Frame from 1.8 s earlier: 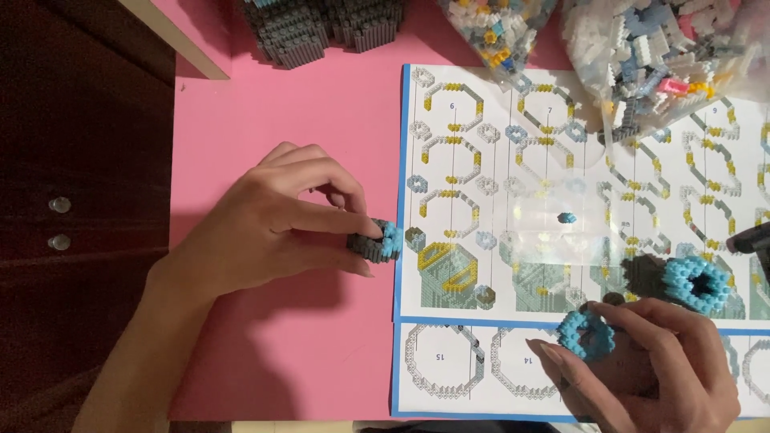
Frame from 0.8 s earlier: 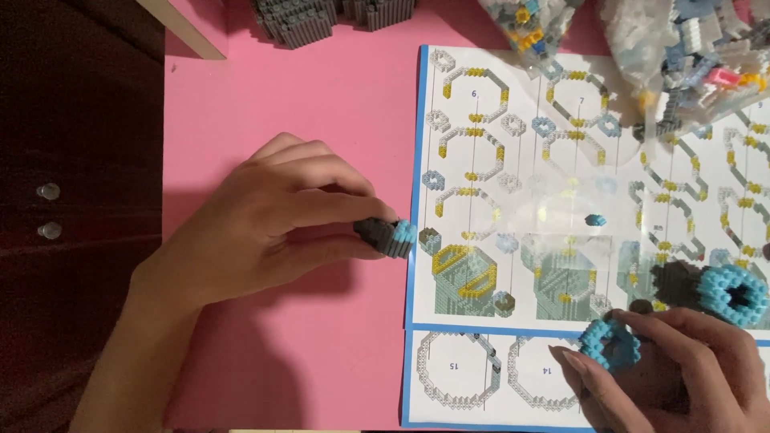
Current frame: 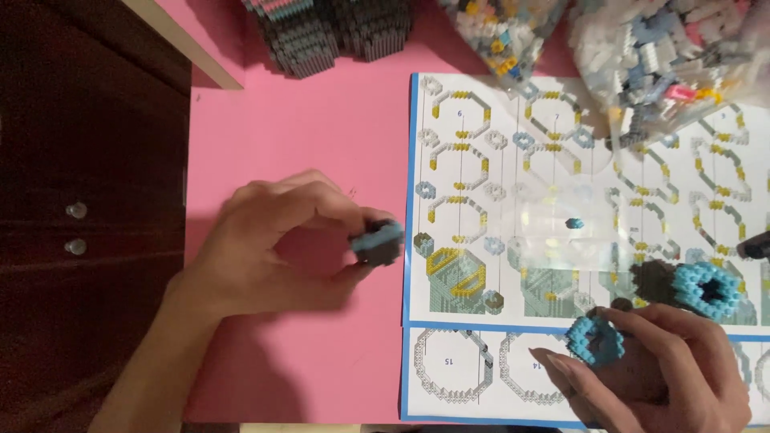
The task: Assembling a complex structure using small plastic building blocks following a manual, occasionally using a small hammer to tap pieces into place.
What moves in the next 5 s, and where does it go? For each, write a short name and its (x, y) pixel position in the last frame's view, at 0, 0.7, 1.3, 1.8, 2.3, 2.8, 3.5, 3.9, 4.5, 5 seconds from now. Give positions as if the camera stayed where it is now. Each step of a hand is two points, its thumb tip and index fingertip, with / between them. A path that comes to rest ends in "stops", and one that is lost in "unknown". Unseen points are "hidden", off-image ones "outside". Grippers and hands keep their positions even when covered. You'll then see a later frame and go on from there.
dark gray block assembly: (378, 243) (388, 262) (358, 206) (373, 218) (382, 226) (449, 303) (548, 432) outside (567, 400) (557, 372)
blue and dark gray hollow block tube: (704, 290) (704, 290) (704, 290) (704, 290) (704, 290) (704, 290) (704, 290) (704, 290) (704, 290) (719, 333)
left hand: (370, 267)/(364, 224) (378, 269)/(389, 241) (366, 221)/(358, 189) (365, 228)/(368, 202) (375, 237)/(383, 207) (418, 315)/(436, 288) outside/(534, 392) outside/(554, 392) (562, 432)/(556, 369) (556, 414)/(531, 344)
right hand: (538, 350)/(611, 312) (543, 357)/(607, 316) (541, 354)/(610, 311) (558, 342)/(616, 310) (560, 357)/(614, 311) (603, 392)/(659, 346) outside/(561, 402) outside/(579, 411) (700, 341)/outside (734, 378)/outside

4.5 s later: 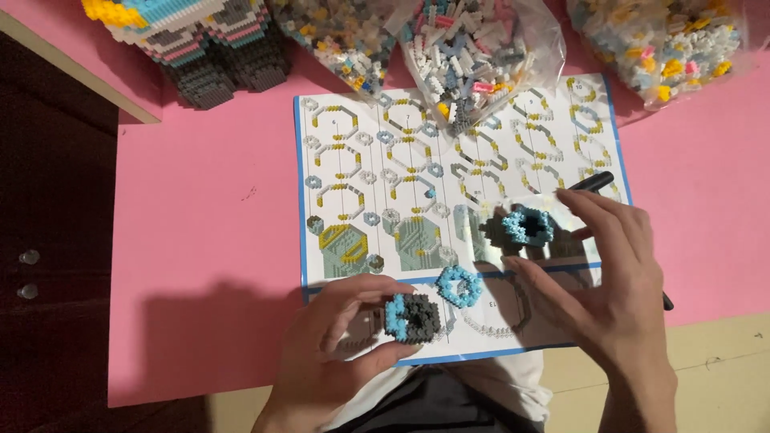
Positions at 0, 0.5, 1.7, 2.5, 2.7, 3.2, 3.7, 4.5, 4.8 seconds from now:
dark gray block assembly: (414, 319) (404, 298) (404, 306) (422, 327) (415, 328) (411, 320) (408, 318) (407, 331) (405, 316)
blue and dark gray hollow block tube: (528, 226) (531, 254) (501, 306) (529, 295) (519, 286) (527, 268) (540, 250) (553, 237) (553, 237)
left hand: (417, 348)/(400, 293) (409, 333)/(379, 277) (407, 332)/(384, 275) (405, 332)/(414, 328) (408, 339)/(409, 314) (418, 343)/(402, 292) (416, 341)/(402, 292) (418, 336)/(407, 310) (403, 333)/(402, 294)
right hand: (516, 262)/(555, 197) (533, 281)/(556, 232) (499, 324)/(570, 267) (517, 303)/(564, 296) (505, 302)/(540, 275) (513, 279)/(541, 250) (526, 261)/(561, 239) (444, 337)/(447, 321) (420, 336)/(413, 316)

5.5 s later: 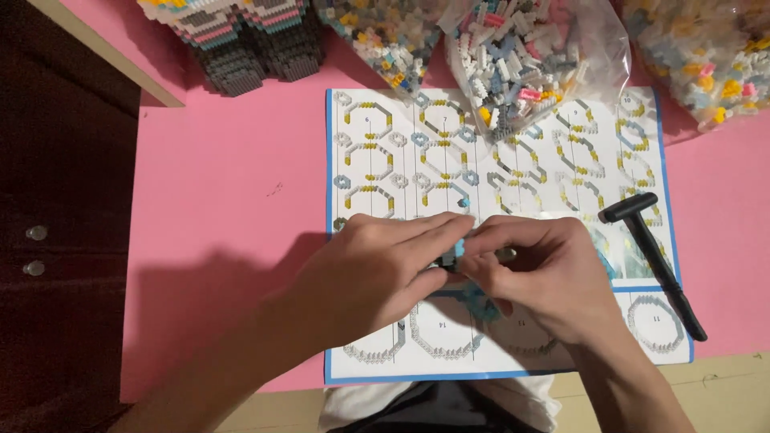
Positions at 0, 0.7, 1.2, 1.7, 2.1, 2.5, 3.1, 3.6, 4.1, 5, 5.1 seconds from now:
dark gray block assembly: (448, 257) (453, 262) (453, 271) (451, 274) (471, 259) (461, 258) (458, 266) (459, 261) (462, 255) (450, 234) (451, 231)
left hand: (446, 281)/(468, 221) (454, 284)/(457, 224) (456, 292)/(453, 243) (456, 292)/(454, 240) (458, 291)/(467, 211) (458, 290)/(467, 226) (453, 291)/(463, 236) (459, 278)/(462, 231) (461, 288)/(466, 219) (443, 258)/(465, 198) (440, 250)/(464, 205)
right hand: (469, 259)/(456, 260) (470, 281)/(467, 267) (468, 283)/(465, 288) (461, 283)/(464, 285) (474, 289)/(489, 262) (478, 288)/(483, 261) (467, 292)/(475, 268) (469, 287)/(477, 261) (474, 271)/(480, 263) (520, 260)/(523, 259) (524, 272)/(529, 256)

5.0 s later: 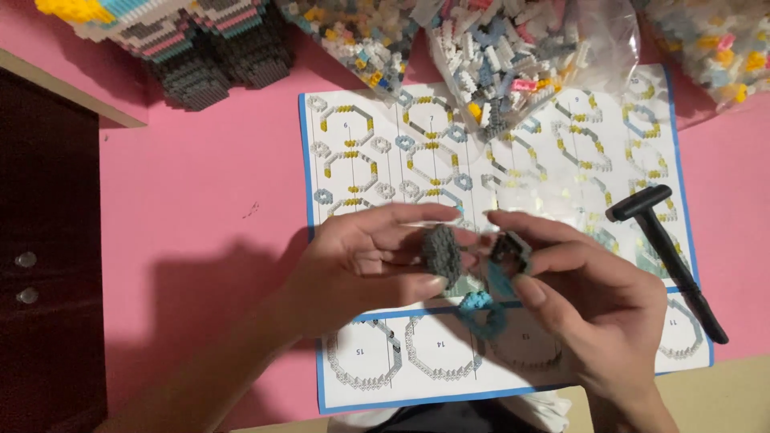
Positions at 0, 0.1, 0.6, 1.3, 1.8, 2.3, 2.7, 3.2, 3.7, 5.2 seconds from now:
dark gray block assembly: (442, 255) (442, 253) (453, 286) (377, 314) (393, 296) (341, 304) (250, 312) (291, 237) (283, 191) (294, 291)
thin gray block ring with blue edge: (508, 261) (520, 262) (529, 322) (569, 334) (508, 312) (507, 314) (510, 306) (521, 306) (524, 305) (488, 301)
left hand: (433, 290)/(455, 214) (428, 283)/(455, 223) (434, 292)/(486, 271) (349, 287)/(402, 276) (352, 270)/(398, 275) (291, 279)/(342, 294) (188, 298)/(248, 300) (292, 308)/(289, 300) (305, 205)/(241, 182) (282, 301)/(283, 270)
right hand: (520, 279)/(524, 278) (525, 293)/(531, 275) (521, 344)/(540, 286) (555, 355)/(588, 303) (501, 326)/(526, 286) (501, 327)/(528, 287) (498, 330)/(526, 281) (510, 325)/(535, 274) (511, 321)/(536, 275) (479, 318)/(508, 282)

